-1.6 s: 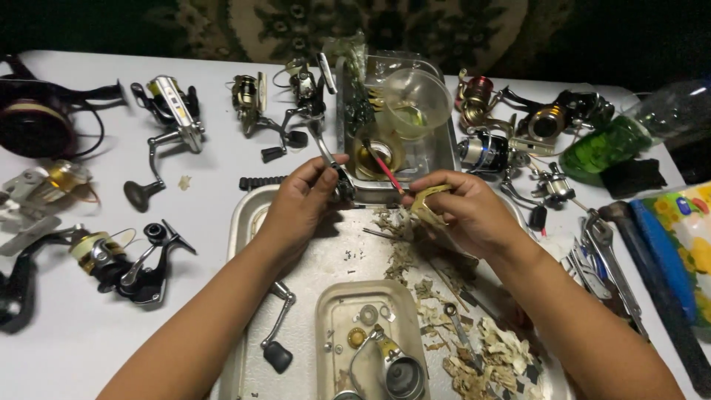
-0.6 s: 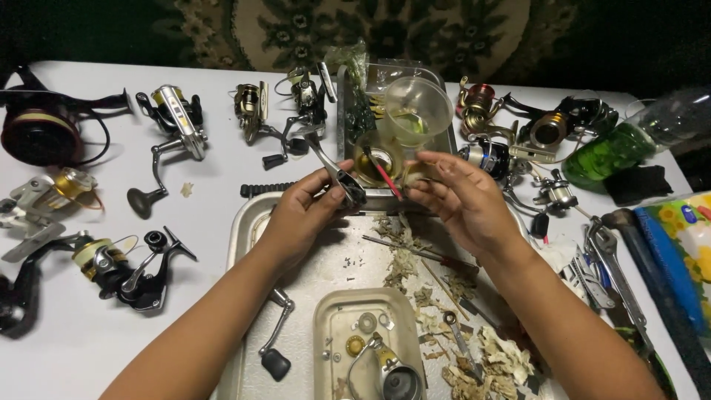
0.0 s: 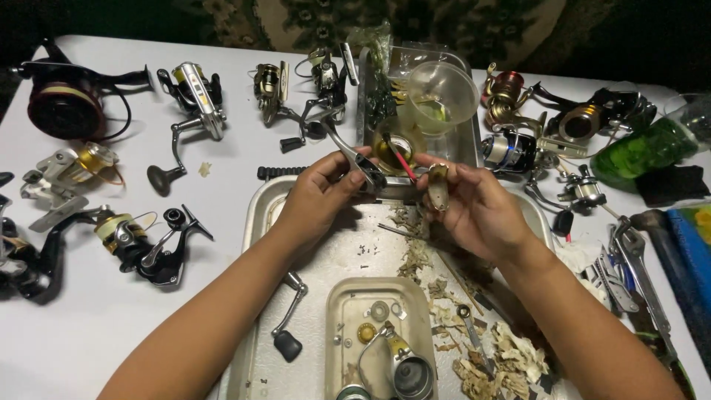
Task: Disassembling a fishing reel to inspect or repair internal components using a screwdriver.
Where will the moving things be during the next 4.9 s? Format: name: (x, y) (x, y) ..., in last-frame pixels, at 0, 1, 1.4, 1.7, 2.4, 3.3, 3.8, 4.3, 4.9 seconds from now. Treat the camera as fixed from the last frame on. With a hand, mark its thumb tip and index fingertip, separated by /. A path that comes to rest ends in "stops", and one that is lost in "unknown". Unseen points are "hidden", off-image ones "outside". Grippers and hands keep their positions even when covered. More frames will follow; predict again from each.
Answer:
yellow reel rear cover: (438, 187) (412, 183) (412, 183) (413, 182) (437, 174) (452, 161) (448, 163) (465, 166) (450, 168)
left hand: (362, 175)/(367, 152) (374, 200)/(376, 154) (381, 203)/(376, 153) (373, 204)/(366, 159) (371, 200)/(361, 157) (373, 203)/(379, 157) (362, 202)/(374, 160) (367, 200)/(376, 166) (362, 199)/(378, 169)
right hand: (465, 162)/(420, 158) (413, 203)/(425, 169) (413, 207)/(423, 172) (413, 208)/(423, 171) (435, 195)/(443, 159) (447, 182)/(461, 147) (443, 182)/(457, 148) (456, 190)/(475, 160) (448, 192)/(463, 162)

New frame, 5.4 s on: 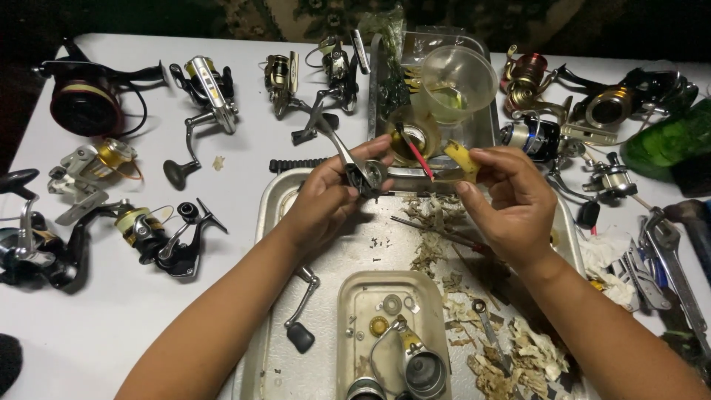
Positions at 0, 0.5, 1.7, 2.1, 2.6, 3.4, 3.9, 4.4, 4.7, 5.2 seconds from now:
silver fishing reel body: (361, 176) (369, 175) (366, 164) (373, 171) (367, 169) (385, 174) (389, 176) (385, 173) (384, 170) (390, 178)
yellow reel rear cover: (463, 161) (471, 164) (476, 162) (474, 162) (462, 172) (481, 183) (455, 180) (465, 187) (461, 187) (456, 182)
left hand: (356, 197)/(385, 151) (377, 193)/(386, 148) (387, 180)/(376, 139) (397, 186)/(382, 154) (389, 184)/(374, 161) (401, 202)/(393, 179) (391, 194)/(391, 154) (387, 191)/(392, 155) (385, 192)/(389, 152) (391, 201)/(396, 166)
right hand: (463, 186)/(477, 155) (475, 183)/(476, 146) (496, 172)/(476, 142) (493, 172)/(474, 143) (480, 178)/(465, 149) (503, 183)/(477, 154) (472, 185)/(465, 156) (479, 182)/(464, 155) (474, 183)/(459, 158) (468, 180)/(460, 154)

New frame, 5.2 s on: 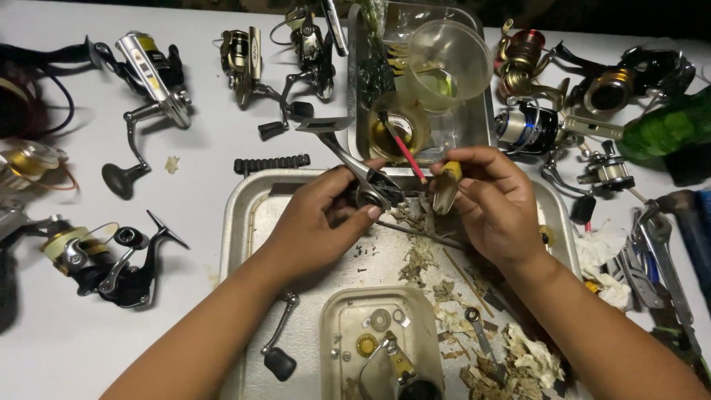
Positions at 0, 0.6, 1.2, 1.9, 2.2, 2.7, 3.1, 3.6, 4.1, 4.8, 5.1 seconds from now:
silver fishing reel body: (373, 187) (373, 176) (378, 182) (371, 176) (345, 182) (333, 181) (359, 174) (372, 188) (377, 189) (374, 189) (371, 180)
yellow reel rear cover: (447, 186) (456, 162) (454, 162) (468, 166) (467, 168) (462, 168) (430, 187) (402, 194) (405, 192) (408, 192) (433, 182)
left hand: (374, 216)/(380, 171) (379, 197)/(368, 162) (387, 200)/(360, 164) (362, 187)/(387, 154) (322, 187)/(368, 169) (309, 185)/(363, 161) (350, 193)/(366, 152) (367, 201)/(377, 167) (365, 203)/(374, 167) (363, 202)/(381, 170) (353, 198)/(372, 167)
right hand: (461, 184)/(451, 153) (465, 174)/(467, 141) (459, 177)/(465, 147) (475, 185)/(487, 146) (471, 188)/(484, 149) (468, 190)/(477, 154) (433, 212)/(446, 176) (405, 217)/(418, 183) (408, 214)/(420, 179) (414, 214)/(424, 180) (434, 201)/(441, 164)

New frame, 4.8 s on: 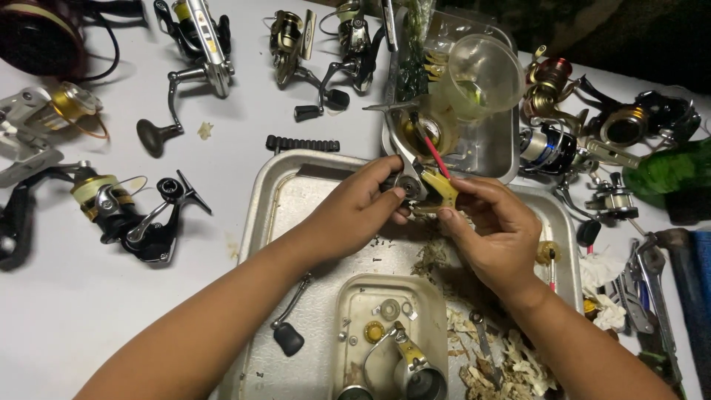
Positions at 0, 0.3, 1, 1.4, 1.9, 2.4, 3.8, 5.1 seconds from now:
silver fishing reel body: (409, 181) (406, 173) (406, 182) (410, 186) (413, 188) (416, 186) (417, 189) (454, 186)
yellow reel rear cover: (441, 189) (464, 183) (453, 187) (436, 184) (433, 186) (435, 184) (434, 185) (480, 211)
left hand: (397, 192)/(417, 165) (388, 187)/(407, 161) (398, 189)/(413, 167) (406, 199)/(420, 173) (403, 205)/(418, 175) (397, 203)/(417, 171) (401, 206)/(419, 163) (481, 270)/(448, 152)
right hand: (444, 211)/(458, 179) (463, 201)/(473, 167) (446, 217)/(446, 211) (430, 215)/(432, 196) (428, 214)/(435, 191) (430, 210)/(436, 190) (428, 211)/(435, 191) (452, 225)/(488, 197)

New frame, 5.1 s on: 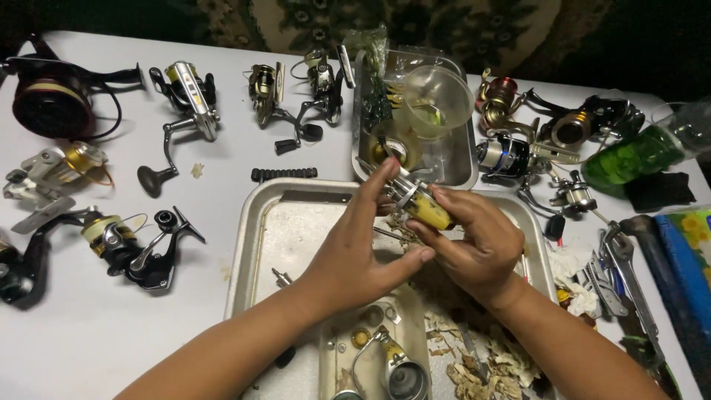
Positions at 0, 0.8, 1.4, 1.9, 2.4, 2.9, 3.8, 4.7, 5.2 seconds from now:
silver fishing reel body: (404, 192) (385, 202) (387, 204) (391, 208) (388, 210) (393, 211) (381, 197) (370, 185) (335, 165)
yellow reel rear cover: (429, 211) (391, 226) (392, 230) (394, 233) (393, 237) (397, 236) (371, 200) (373, 209) (317, 162)
left hand: (432, 260)/(394, 164) (406, 256)/(395, 174) (405, 260)/(395, 181) (398, 256)/(390, 197) (400, 260)/(391, 202) (406, 256)/(395, 195) (377, 227)/(371, 165) (388, 238)/(353, 149) (309, 165)/(308, 120)
right hand: (412, 227)/(437, 199) (403, 253)/(404, 212) (403, 257)/(407, 216) (398, 255)/(408, 218) (400, 254)/(409, 220) (402, 255)/(411, 218) (386, 238)/(397, 203) (406, 224)/(416, 183) (383, 218)/(383, 178)

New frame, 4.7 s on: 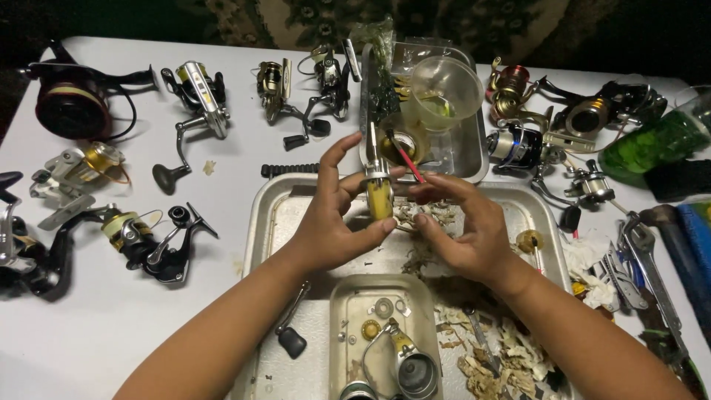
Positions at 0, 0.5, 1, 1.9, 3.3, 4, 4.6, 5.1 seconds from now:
silver fishing reel body: (377, 176) (342, 156) (319, 147) (318, 144) (389, 196) (387, 193) (382, 188) (386, 193)
yellow reel rear cover: (380, 200) (324, 155) (311, 144) (320, 153) (400, 222) (398, 224) (394, 217) (395, 228)
left hand: (395, 229)/(358, 140) (315, 157)/(315, 113) (316, 157)/(305, 115) (334, 170)/(303, 114) (407, 233)/(391, 206) (408, 232)/(398, 203) (405, 229)/(393, 197) (406, 244)/(396, 209)
right hand: (414, 215)/(423, 173) (391, 209)/(391, 169) (392, 196)/(394, 192) (350, 223)/(365, 226) (404, 209)/(410, 207) (403, 208)/(408, 202) (420, 216)/(402, 190) (425, 217)/(403, 199)

